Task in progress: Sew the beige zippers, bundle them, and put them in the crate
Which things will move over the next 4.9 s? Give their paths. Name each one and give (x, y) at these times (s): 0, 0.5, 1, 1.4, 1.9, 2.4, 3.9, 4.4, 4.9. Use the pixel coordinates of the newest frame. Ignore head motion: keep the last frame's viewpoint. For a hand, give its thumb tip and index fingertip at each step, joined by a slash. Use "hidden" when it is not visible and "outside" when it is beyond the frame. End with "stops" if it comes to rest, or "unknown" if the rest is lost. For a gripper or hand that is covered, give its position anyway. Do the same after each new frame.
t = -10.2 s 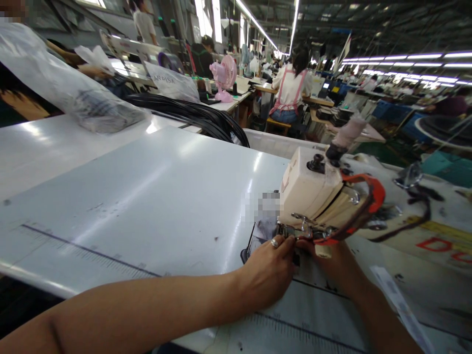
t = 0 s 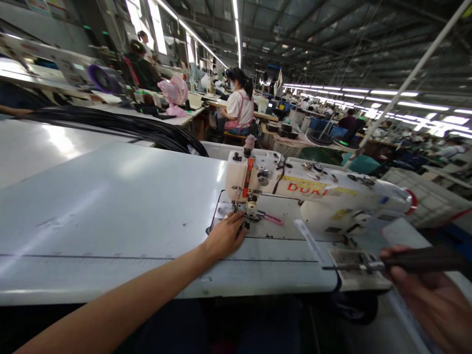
dark-handled screwdriver: (402, 262) (313, 253) (291, 215) (258, 208) (247, 206) (245, 207) hidden hidden (268, 239)
left hand: (246, 228)/(249, 220) (266, 255)/(264, 259) (248, 237)/(247, 244) (241, 235)/(240, 235) (234, 236)/(237, 227) (233, 237)/(237, 225) (236, 232)/(236, 228) (233, 232)/(236, 229) (235, 233)/(244, 219)
right hand: (384, 268)/(385, 253) (319, 257)/(318, 241) (300, 229)/(288, 214) (267, 211)/(261, 207) (256, 208)/(251, 205) (253, 206)/(248, 206) unknown

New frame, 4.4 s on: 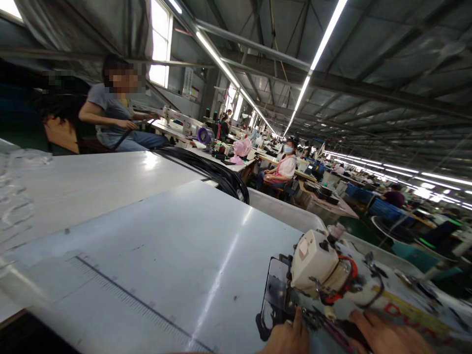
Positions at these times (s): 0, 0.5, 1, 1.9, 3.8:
dark-handled screwdriver: hidden outside outside outside (365, 332)
left hand: (300, 339)/(301, 333) (312, 351)/(319, 326) outside outside (305, 341)/(307, 325)

